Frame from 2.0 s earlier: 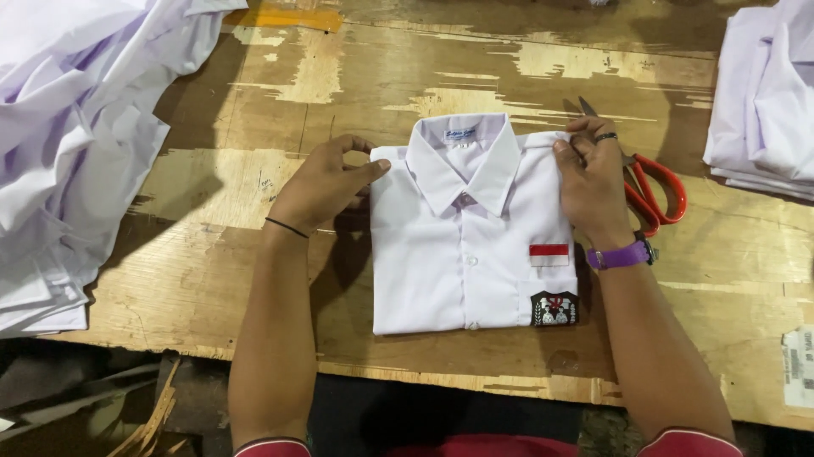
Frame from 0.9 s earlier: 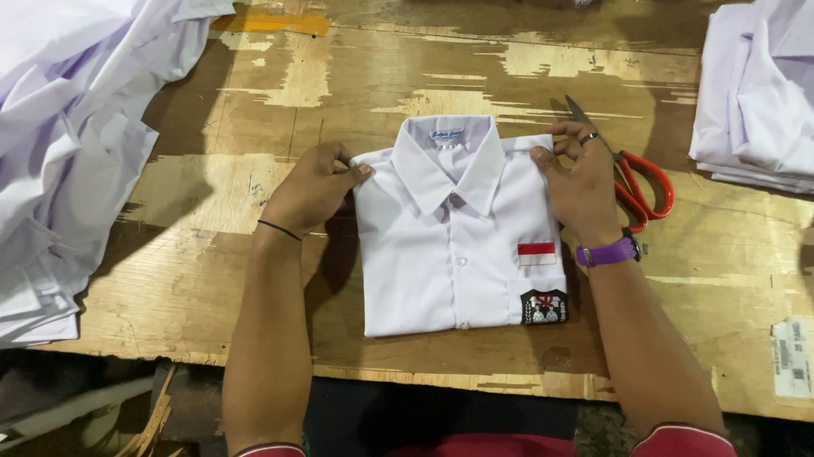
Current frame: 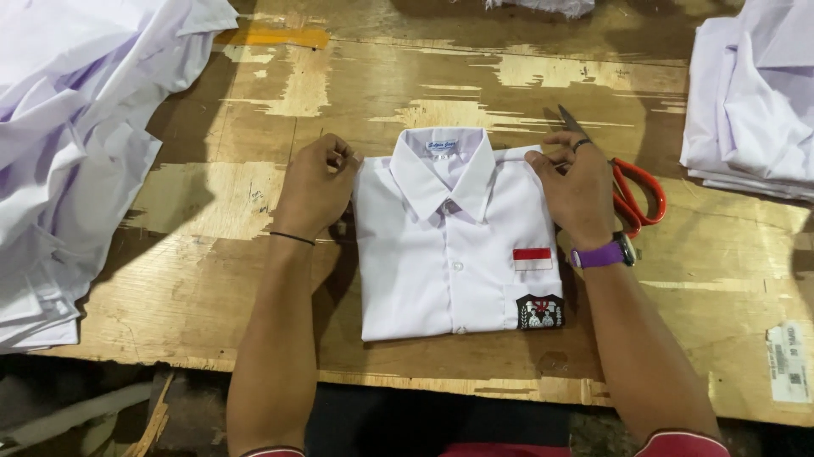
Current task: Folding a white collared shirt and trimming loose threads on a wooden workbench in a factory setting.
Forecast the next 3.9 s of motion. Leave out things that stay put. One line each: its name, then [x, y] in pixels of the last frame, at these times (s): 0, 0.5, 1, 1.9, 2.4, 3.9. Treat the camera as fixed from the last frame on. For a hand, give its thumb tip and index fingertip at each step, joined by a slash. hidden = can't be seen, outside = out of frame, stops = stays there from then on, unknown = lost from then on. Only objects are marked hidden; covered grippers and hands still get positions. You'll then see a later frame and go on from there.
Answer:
left hand: [358, 159]/[355, 160] [359, 160]/[359, 154] [380, 167]/[381, 159] [434, 185]/[430, 163] [365, 159]/[365, 160] [396, 153]/[389, 128]
right hand: [535, 153]/[545, 142] [542, 155]/[543, 142] [512, 159]/[516, 148] [445, 133]/[450, 116] [529, 151]/[532, 146] [482, 134]/[494, 113]

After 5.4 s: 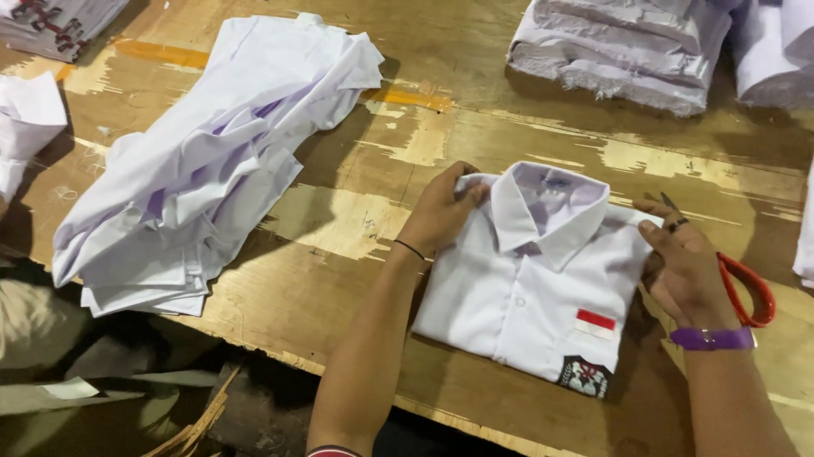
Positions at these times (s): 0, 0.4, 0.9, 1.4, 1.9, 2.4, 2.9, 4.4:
folded white collared shirt with flag patch and crest: [527, 277] [523, 261] [531, 264] [530, 264] [531, 266] [533, 267] [531, 266] [543, 270]
left hand: [485, 187]/[482, 187] [456, 165]/[463, 168] [452, 174]/[454, 166] [460, 205]/[440, 185] [446, 251]/[453, 237] [501, 262]/[479, 215] [499, 278]/[477, 222] [618, 447]/[603, 362]
right hand: [642, 227]/[639, 207] [617, 219]/[636, 194] [627, 213]/[642, 194] [613, 221]/[643, 192] [613, 222]/[644, 192] [615, 221]/[639, 199] [614, 220]/[636, 199] [620, 220]/[614, 192]

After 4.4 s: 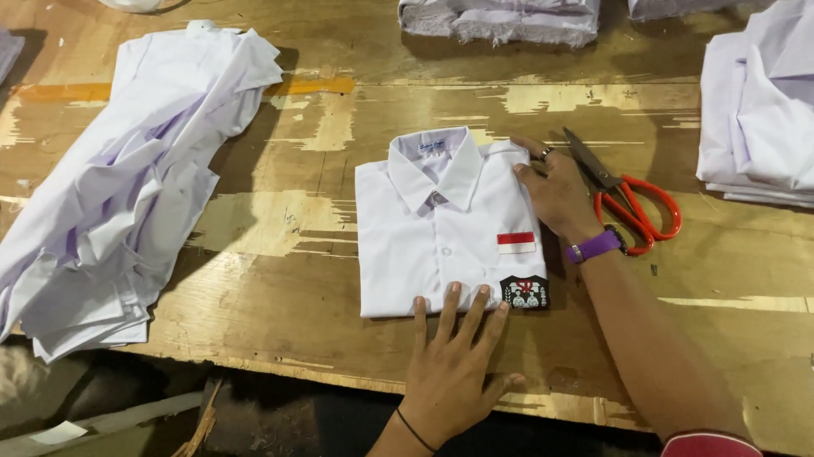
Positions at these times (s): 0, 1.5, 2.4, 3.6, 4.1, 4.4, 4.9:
left hand: [528, 378]/[506, 303] [363, 174]/[365, 171] [364, 166]/[366, 168] [371, 162]/[373, 166] [367, 165]/[375, 168] [337, 139]/[358, 152] [366, 170]/[362, 174]
right hand: [516, 166]/[508, 139] [379, 306]/[370, 255] [382, 324]/[372, 272] stops

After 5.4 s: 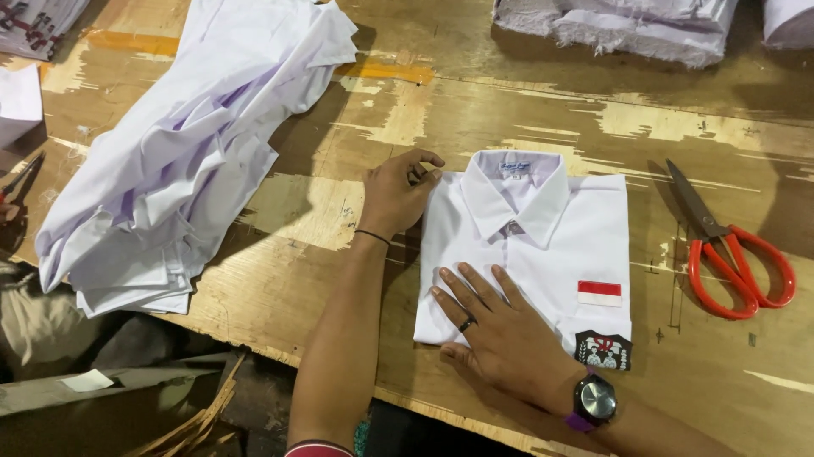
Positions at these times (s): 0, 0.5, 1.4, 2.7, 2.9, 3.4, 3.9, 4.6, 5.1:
right hand: [439, 347]/[433, 289] [438, 349]/[434, 290] [495, 291]/[479, 252] [632, 194]/[633, 205] [625, 193]/[630, 199] [611, 193]/[628, 189] [614, 189]/[623, 187] [613, 196]/[627, 184] [609, 197]/[627, 180]

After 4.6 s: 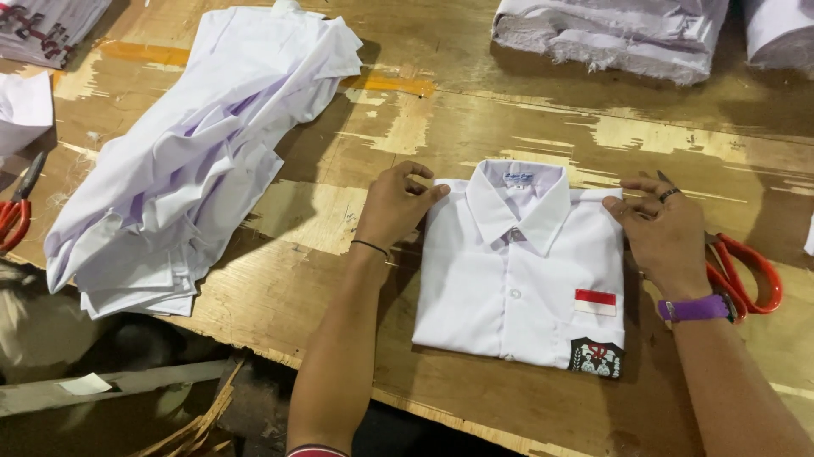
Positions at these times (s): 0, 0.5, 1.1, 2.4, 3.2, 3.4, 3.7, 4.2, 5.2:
left hand: [447, 187]/[431, 181] [445, 191]/[432, 181] [439, 189]/[428, 178] [438, 186]/[435, 178] [438, 184]/[427, 178] [437, 182]/[431, 177] [448, 185]/[436, 167] [450, 188]/[455, 196] [441, 200]/[438, 188]

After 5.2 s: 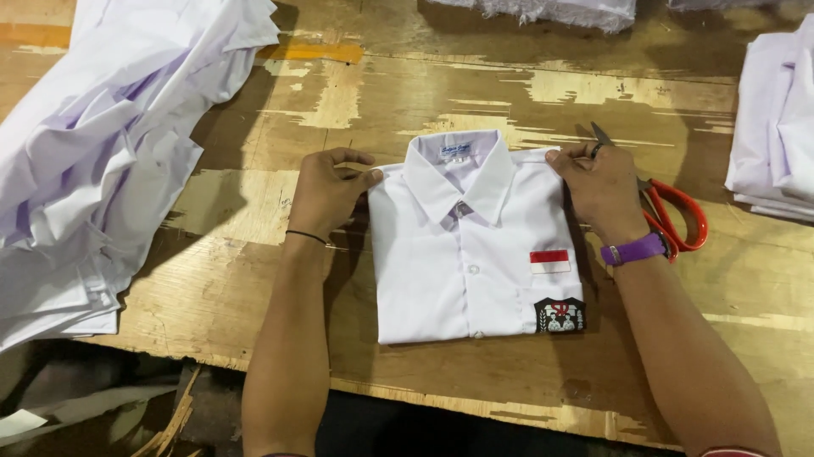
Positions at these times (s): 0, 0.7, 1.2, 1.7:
left hand: [377, 175]/[373, 162] [384, 183]/[375, 162] [365, 162]/[359, 160] [386, 173]/[374, 175]
right hand: [554, 152]/[557, 152] [538, 158]/[557, 162] [536, 160]/[566, 190] [533, 161]/[553, 143]

